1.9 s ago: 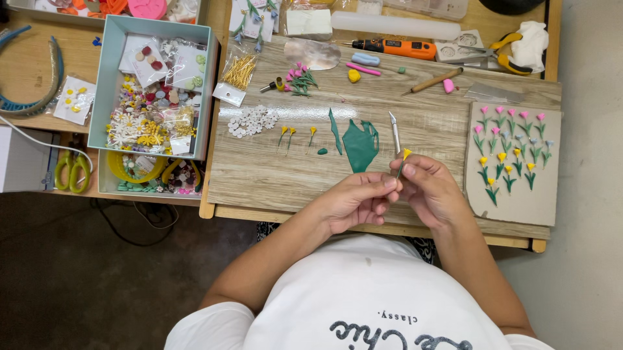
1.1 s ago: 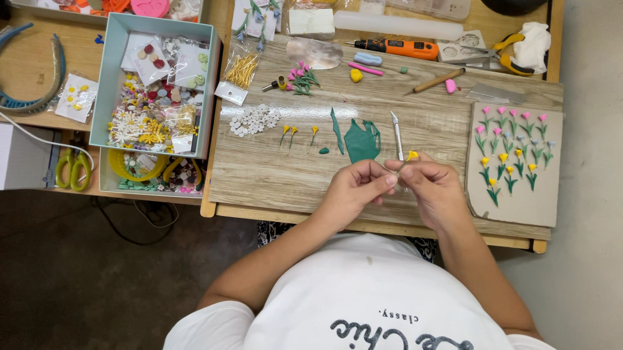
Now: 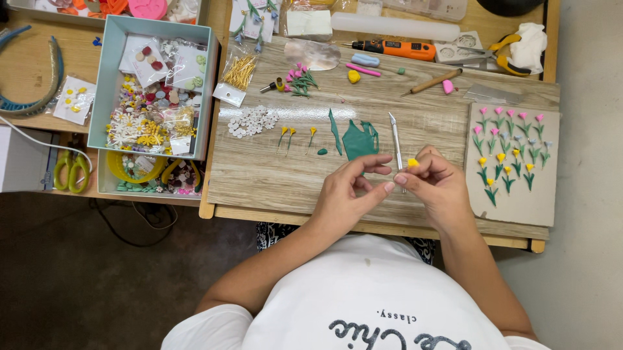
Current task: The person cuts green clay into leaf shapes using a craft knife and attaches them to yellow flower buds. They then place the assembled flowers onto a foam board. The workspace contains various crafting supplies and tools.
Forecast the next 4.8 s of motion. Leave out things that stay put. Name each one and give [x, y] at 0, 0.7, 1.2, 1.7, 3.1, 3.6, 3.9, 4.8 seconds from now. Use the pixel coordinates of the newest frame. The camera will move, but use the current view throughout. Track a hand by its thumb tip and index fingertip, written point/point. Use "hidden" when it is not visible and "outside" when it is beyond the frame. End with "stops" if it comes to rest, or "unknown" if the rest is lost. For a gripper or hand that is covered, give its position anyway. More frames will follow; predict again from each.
yellow clay flower bud on stem: [412, 163] [401, 150] [392, 152] [398, 157] [403, 180] [408, 165] [402, 163] [331, 138]
left hand: [392, 187]/[389, 159] [391, 179]/[393, 179] [386, 180]/[396, 184] [389, 185]/[398, 189] [381, 185]/[390, 199] [370, 173]/[384, 177] [385, 184]/[386, 173] [327, 157]/[326, 151]
right hand: [397, 176]/[406, 175] [406, 170]/[392, 153] [397, 172]/[387, 163] [397, 173]/[393, 169] [385, 196]/[398, 160] [399, 178]/[398, 173] [395, 174]/[393, 169] [409, 149]/[416, 144]

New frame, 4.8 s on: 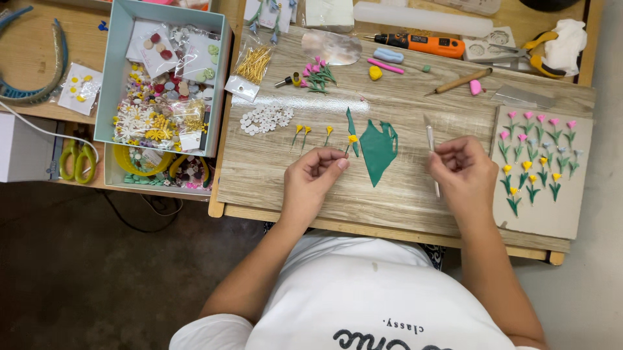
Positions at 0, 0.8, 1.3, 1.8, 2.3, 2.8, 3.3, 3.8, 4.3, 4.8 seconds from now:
yellow clay flower bud on stem: [351, 142] [317, 144] [313, 139] stops
silver craft knife: [432, 154] [447, 165] [439, 167] [410, 160] [404, 160] [400, 163] [400, 171] [397, 180] [396, 186] [398, 187]
left hand: [344, 161]/[344, 155] [306, 160]/[300, 164] [313, 162]/[300, 159] [327, 166]/[324, 165] stops
right hand: [431, 155]/[439, 150] [428, 174]/[434, 154] [419, 161]/[421, 136] [382, 152]/[384, 144] [375, 151]/[377, 148] [373, 152]/[375, 150] [371, 156]/[376, 156] [370, 163]/[375, 164] [370, 166]/[375, 169] [371, 168]/[375, 169]

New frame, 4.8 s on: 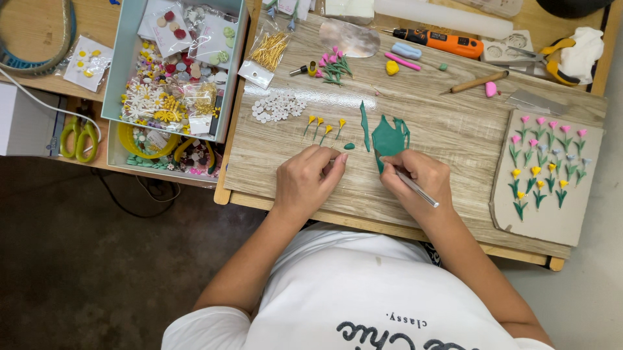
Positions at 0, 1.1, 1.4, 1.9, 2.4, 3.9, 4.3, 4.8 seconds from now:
silver craft knife: [412, 185] [444, 178] [448, 179] [448, 179] [440, 183] [415, 149] [413, 151] [412, 154]
left hand: [341, 157]/[339, 162] [373, 150]/[372, 142] [376, 144]/[375, 140] [375, 145]/[373, 142] [371, 157]/[370, 154] [349, 157]/[352, 150] [362, 156]/[364, 151] [362, 157]/[363, 153]
right hand: [385, 164]/[389, 166] [422, 159]/[420, 155] [425, 158]/[424, 154] [426, 158]/[426, 156] [420, 156]/[422, 143] [389, 152]/[396, 147] [388, 154]/[393, 149] [394, 154]/[388, 151]

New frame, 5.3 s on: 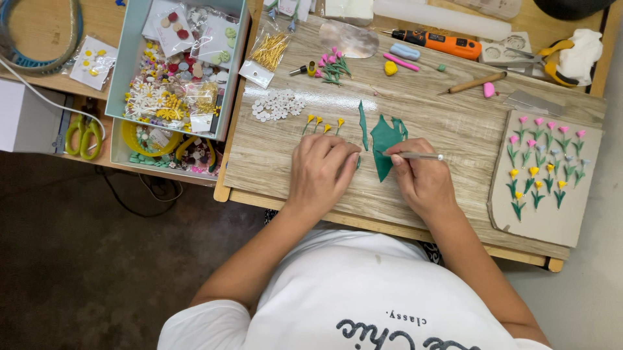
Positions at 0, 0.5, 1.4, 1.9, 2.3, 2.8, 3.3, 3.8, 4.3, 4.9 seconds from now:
silver craft knife: [413, 156] [413, 159] [413, 165] [430, 164] [425, 162] [411, 156] [412, 163] [413, 168] [413, 169] [429, 176]
left hand: [354, 157]/[356, 154] [342, 154]/[344, 150] stops
right hand: [393, 155]/[392, 159] [394, 159]/[392, 162] [391, 163]/[390, 166] [405, 161]/[401, 167] [403, 159]/[400, 159] [391, 154]/[389, 152] [391, 159]/[388, 160] [392, 167]/[388, 165] [394, 167]/[388, 165] [406, 171]/[402, 167]

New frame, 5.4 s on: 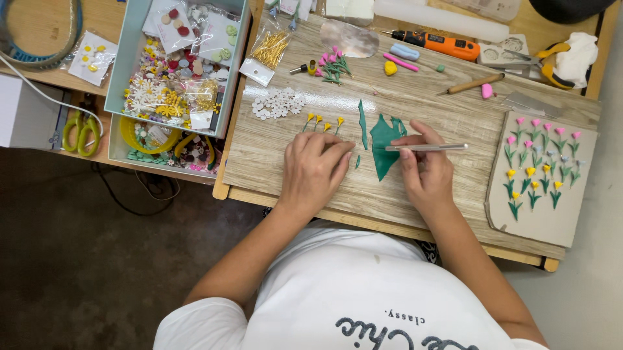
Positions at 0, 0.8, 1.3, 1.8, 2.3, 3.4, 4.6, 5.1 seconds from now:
silver craft knife: [425, 148] [396, 125] [378, 121] [473, 149] [474, 163] [431, 147] stops
small green clay leaf: hidden hidden hidden [369, 142] [370, 139] hidden [395, 168] [398, 170]
left hand: [347, 155]/[351, 149] [357, 159]/[362, 147] [358, 159]/[363, 148] [369, 155]/[374, 147] [378, 154]/[377, 152] [370, 161]/[376, 162] [388, 171]/[390, 164] [391, 172]/[391, 165]
right hand: [406, 148]/[415, 123] [382, 135]/[382, 115] [371, 133]/[370, 116] [451, 153]/[460, 135] [455, 158]/[466, 157] [387, 187]/[393, 161] [416, 176]/[409, 144] [396, 174]/[398, 163]

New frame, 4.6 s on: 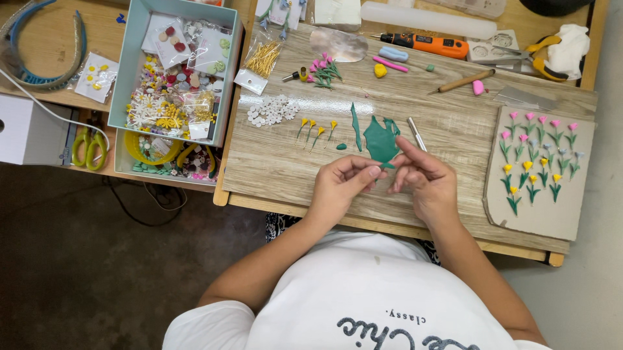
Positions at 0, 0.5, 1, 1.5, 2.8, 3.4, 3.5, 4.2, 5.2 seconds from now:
small green clay leaf: [386, 166] [390, 168] [378, 161] [367, 155] [433, 155] [452, 149] [449, 150] [441, 150] [430, 150]
yellow clay flower bud on stem: [304, 123] [304, 123] [304, 123] [301, 126] [418, 123] [393, 148] stops
left hand: [380, 170]/[381, 163] [382, 171]/[383, 164] [332, 160]/[332, 151] [298, 139]/[290, 130] [413, 146]/[414, 135] [383, 130]/[384, 121] [380, 135]/[386, 127] [386, 120]/[387, 122] [387, 125]/[390, 120]
right hand: [406, 173]/[399, 143] [389, 173]/[390, 161] [378, 165]/[378, 155] [367, 160]/[367, 149] [431, 159]/[434, 148] [452, 153]/[453, 145] [447, 154]/[449, 146] [439, 152]/[442, 144] [430, 153]/[432, 143]

